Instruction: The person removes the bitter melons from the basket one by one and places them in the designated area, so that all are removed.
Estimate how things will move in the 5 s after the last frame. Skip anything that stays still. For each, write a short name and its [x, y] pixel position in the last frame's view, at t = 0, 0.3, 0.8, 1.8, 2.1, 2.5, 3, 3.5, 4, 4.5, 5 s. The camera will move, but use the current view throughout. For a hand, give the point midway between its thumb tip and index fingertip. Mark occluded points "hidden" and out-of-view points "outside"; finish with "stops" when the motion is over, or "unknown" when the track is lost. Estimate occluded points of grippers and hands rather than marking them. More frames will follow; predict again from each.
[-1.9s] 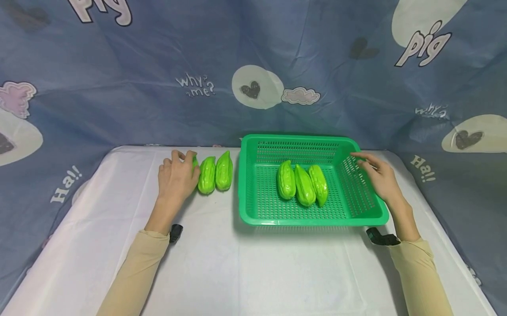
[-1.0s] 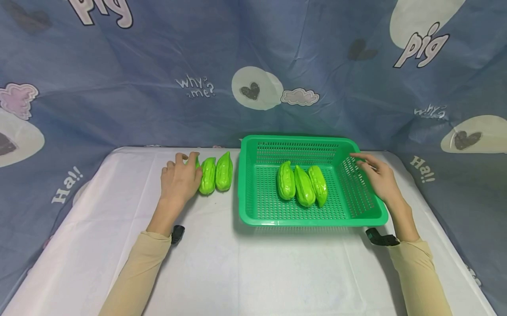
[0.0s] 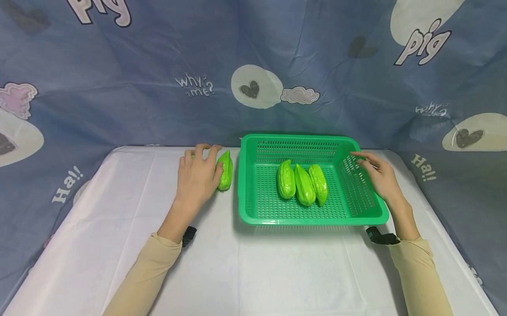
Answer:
green bitter melon: [286, 179] [286, 179] [286, 179] [287, 178] [283, 178] [279, 185] [278, 187] [276, 186] stops
left hand: [216, 155] [236, 158] [273, 170] [286, 186] [284, 186] [284, 186] [283, 189] stops

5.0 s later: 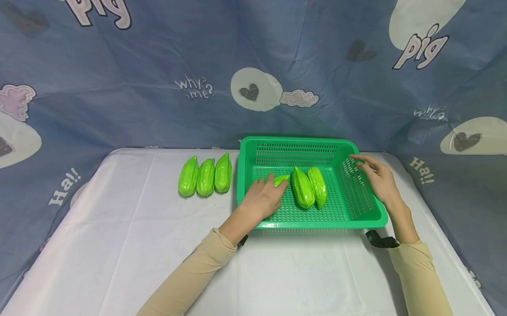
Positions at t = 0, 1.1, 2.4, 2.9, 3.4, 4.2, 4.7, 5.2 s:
green bitter melon: [273, 186] [280, 170] [207, 152] [168, 162] [170, 171] [172, 176] stops
left hand: [279, 191] [282, 177] [213, 153] [174, 159] [173, 164] [170, 166] [172, 166] [181, 161]

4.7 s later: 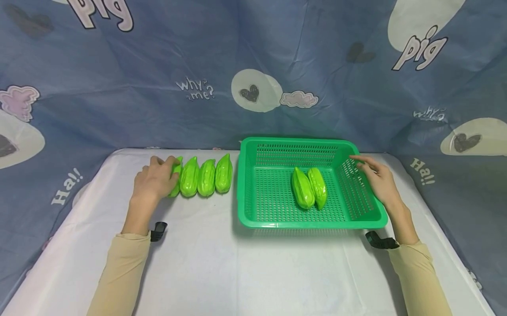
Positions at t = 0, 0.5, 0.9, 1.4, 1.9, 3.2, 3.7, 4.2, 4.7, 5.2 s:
green bitter melon: [303, 190] [303, 190] [303, 190] [303, 190] [303, 190] [303, 190] [304, 189] [300, 189] [292, 191] [287, 197]
left hand: [173, 166] [182, 162] [192, 159] [218, 161] [238, 168] [295, 199] [306, 200] [303, 197] [296, 193] [294, 194]

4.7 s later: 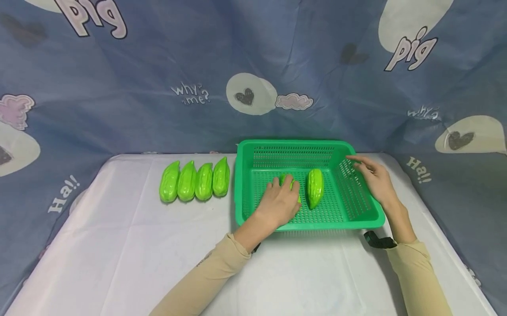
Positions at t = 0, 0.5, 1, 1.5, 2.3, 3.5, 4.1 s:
green bitter melon: [290, 192] [285, 198] [280, 198] [279, 196] [283, 190] [143, 170] [151, 185]
left hand: [293, 194] [291, 195] [287, 196] [287, 197] [285, 191] [147, 160] [155, 169]

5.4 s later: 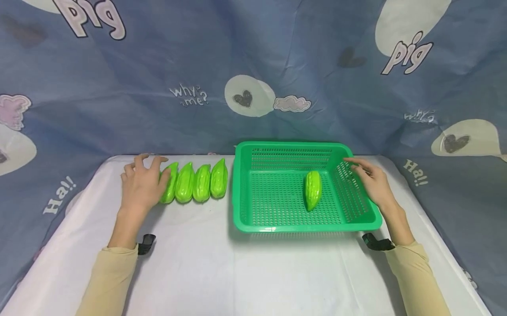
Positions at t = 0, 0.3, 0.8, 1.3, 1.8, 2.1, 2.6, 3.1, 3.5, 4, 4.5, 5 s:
green bitter melon: [312, 190] [312, 190] [312, 190] [312, 190] [312, 190] [312, 190] [313, 186] [312, 187] [308, 190] [307, 194] [307, 197] [306, 200]
left hand: [163, 164] [188, 160] [236, 170] [279, 192] [304, 196] [310, 195] [320, 195] [316, 198] [311, 195] [310, 197] stops

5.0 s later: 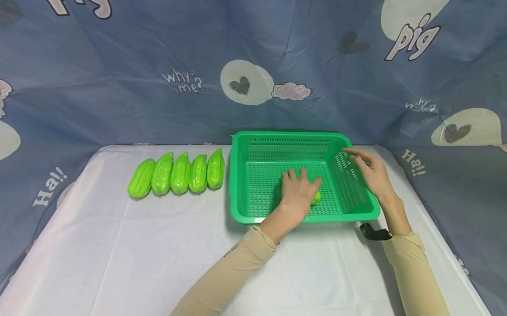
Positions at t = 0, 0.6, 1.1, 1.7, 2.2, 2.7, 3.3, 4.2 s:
green bitter melon: [304, 191] [301, 191] [297, 190] [298, 186] [301, 180] [293, 158] [242, 146] [138, 158]
left hand: [307, 191] [308, 184] [302, 187] [304, 188] [309, 184] [297, 163] [247, 151] [137, 154]

